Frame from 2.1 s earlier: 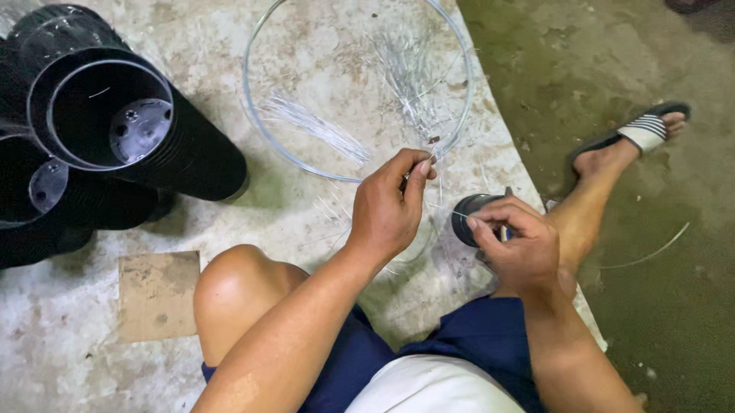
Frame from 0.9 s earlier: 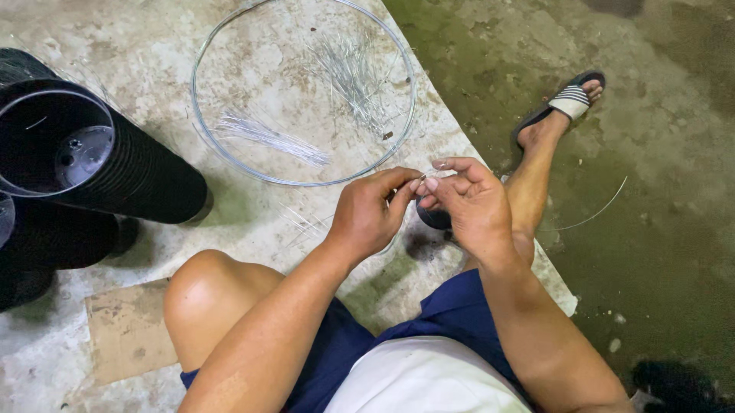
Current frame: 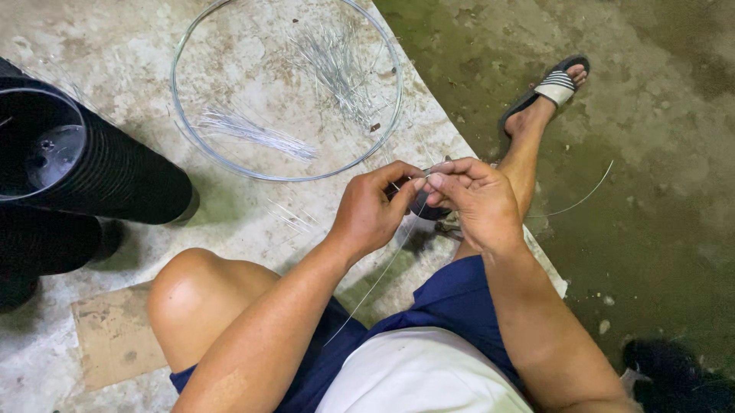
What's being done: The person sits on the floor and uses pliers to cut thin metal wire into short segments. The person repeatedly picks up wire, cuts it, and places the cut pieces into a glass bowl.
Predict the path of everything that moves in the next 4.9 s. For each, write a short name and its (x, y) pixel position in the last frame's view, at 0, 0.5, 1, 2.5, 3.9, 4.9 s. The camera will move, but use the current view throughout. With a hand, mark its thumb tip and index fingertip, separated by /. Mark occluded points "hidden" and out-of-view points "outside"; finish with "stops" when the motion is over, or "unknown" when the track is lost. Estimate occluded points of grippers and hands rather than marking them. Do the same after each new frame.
bunch of thin metal wires: (423, 184) (442, 178) (439, 180) (443, 188) (444, 205) (434, 193)
left hand: (419, 185)/(421, 182) (435, 181)/(432, 177) (431, 191)/(434, 178) (433, 199)/(437, 189) (437, 211)/(441, 210) (431, 198)/(432, 194)
right hand: (440, 179)/(439, 171) (455, 169)/(458, 169) (470, 173)/(480, 160) (464, 184)/(462, 182) (469, 203)/(468, 199) (447, 209)/(447, 202)

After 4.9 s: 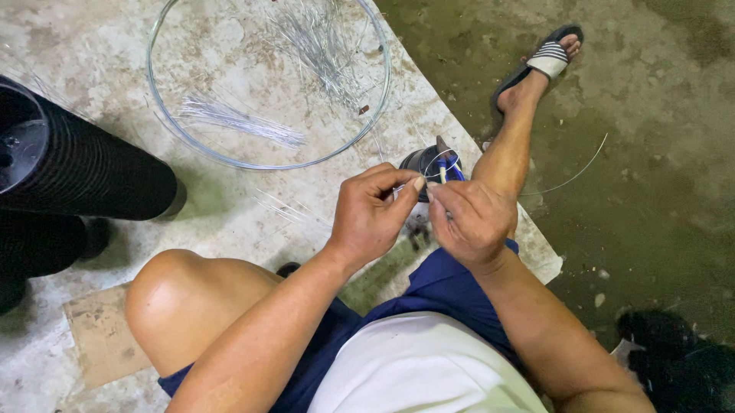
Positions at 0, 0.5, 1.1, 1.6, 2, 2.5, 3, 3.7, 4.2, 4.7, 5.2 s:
bunch of thin metal wires: (423, 179) (424, 191) (430, 193) (429, 180) (430, 186) (443, 215) (434, 190) (430, 189) (443, 211) (436, 209) (436, 203)
left hand: (419, 184)/(420, 180) (419, 202)/(427, 188) (420, 202)/(425, 192) (420, 186)/(421, 179) (424, 198)/(426, 189) (430, 228)/(440, 214) (422, 195)/(425, 186) (424, 195)/(425, 189) (435, 221)/(440, 213) (427, 218)/(436, 204) (421, 221)/(433, 204)
right hand: (436, 195)/(436, 188) (446, 193)/(441, 180) (439, 192)/(435, 192) (440, 196)/(438, 189) (438, 202)/(441, 195) (457, 202)/(452, 202) (447, 205)/(442, 200) (440, 200)/(446, 197) (461, 203)/(459, 199) (452, 213)/(443, 212) (453, 214)/(453, 225)

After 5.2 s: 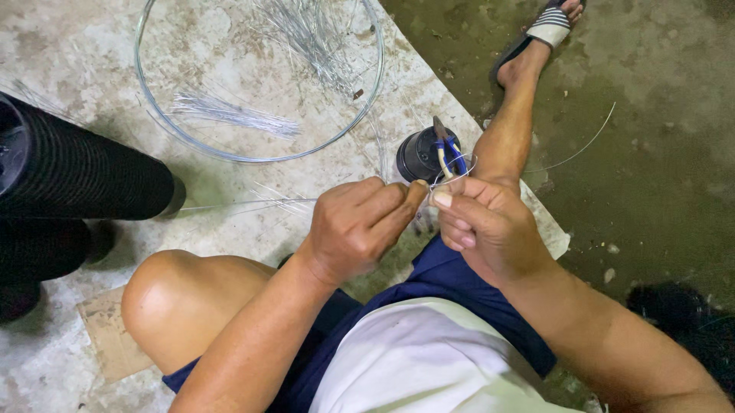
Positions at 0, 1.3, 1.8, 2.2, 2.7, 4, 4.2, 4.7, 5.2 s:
bunch of thin metal wires: (428, 188) (421, 201) (424, 205) (428, 207) (431, 211) (429, 211) (428, 212) (432, 215) (436, 220)
left hand: (412, 208)/(422, 190) (415, 210)/(413, 203) (415, 232)/(419, 223) (412, 225)/(419, 209) (416, 230)/(418, 221) (420, 219)/(416, 214) (422, 221)/(419, 214) (426, 235)/(420, 227) (422, 241)/(423, 233)
right hand: (447, 197)/(448, 209) (437, 196)/(436, 204) (435, 201)/(439, 212) (449, 211)/(448, 198) (442, 217)/(442, 204) (441, 212)/(445, 205) (443, 211)/(444, 205) (448, 216)/(446, 222) (453, 212)/(445, 222)

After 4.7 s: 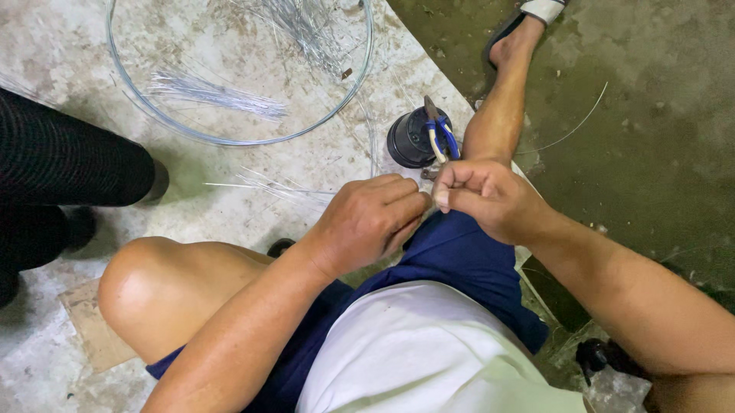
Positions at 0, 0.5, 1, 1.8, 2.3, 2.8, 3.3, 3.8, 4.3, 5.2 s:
bunch of thin metal wires: (430, 200) (434, 204) (433, 225) (386, 217) (399, 169) (346, 109) (348, 92) (410, 76) (465, 100) (433, 109)
blue and white handled pliers: (436, 124) (436, 124) (436, 124) (436, 124) (436, 124) (443, 132) (434, 142) (430, 181) (427, 187) (419, 190)
left hand: (424, 220)/(418, 212) (420, 226)/(421, 218) (424, 245)/(426, 238) (425, 232)/(429, 224) (409, 218)/(404, 174) (354, 175)/(356, 164) (363, 171)/(362, 154) (356, 152)/(359, 136) (372, 152)/(374, 146) (379, 159)/(376, 163)
right hand: (445, 201)/(444, 206) (451, 196)/(443, 207) (442, 227)/(442, 232) (438, 240)/(443, 233) (410, 190)/(408, 193) (434, 144)/(455, 125) (438, 166)/(452, 142) (425, 196)/(426, 199) (419, 203)/(414, 200) (411, 203)/(411, 193)

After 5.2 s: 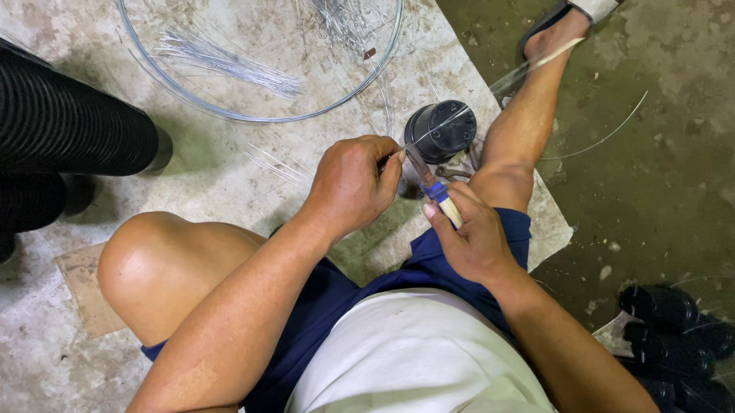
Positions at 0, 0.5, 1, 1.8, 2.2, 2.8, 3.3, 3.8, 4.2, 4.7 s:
bunch of thin metal wires: (465, 110) (471, 107) (466, 106) (470, 104) (471, 107) (477, 114) (482, 115) (486, 120) (489, 122) (484, 134)
blue and white handled pliers: (435, 190) (440, 192) (442, 191) (446, 196) (445, 197) (449, 200) (451, 199) (454, 203) stops
left hand: (400, 158)/(395, 161) (405, 158)/(399, 161) (408, 157)/(401, 160) (411, 158)/(416, 166) (412, 155)/(420, 166) (416, 157)/(425, 169) (418, 158)/(427, 171) (421, 164)/(432, 176) (424, 170)/(435, 180) (421, 170)/(431, 184)
right hand: (427, 207)/(429, 196) (433, 206)/(441, 210) (433, 207)/(427, 194) (436, 210)/(434, 202) (433, 211)/(430, 208) (438, 209)/(435, 203) (440, 211)/(436, 200) (443, 210)/(441, 203) (442, 212)/(442, 203) (443, 208)/(451, 199)

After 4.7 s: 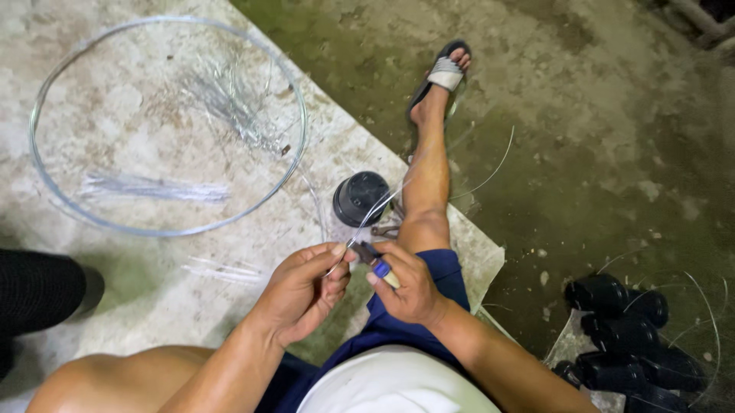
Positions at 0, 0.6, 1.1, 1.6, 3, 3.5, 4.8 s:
bunch of thin metal wires: (379, 206) (340, 181) (305, 161) (333, 175) (417, 228) (419, 230) (407, 229)
blue and white handled pliers: (379, 266) (374, 216) (374, 186) stops
left hand: (337, 249)/(349, 259) (318, 235)/(337, 237) (308, 231)/(322, 227) (315, 231)/(330, 231) (347, 258)/(354, 271) (344, 255)/(348, 270) (351, 268)/(346, 265)
right hand: (370, 276)/(374, 265) (371, 228)/(374, 221) (369, 204)/(381, 197) (363, 206)/(376, 185) (367, 260)/(361, 259) (366, 261)/(362, 261) (364, 242)/(357, 250)

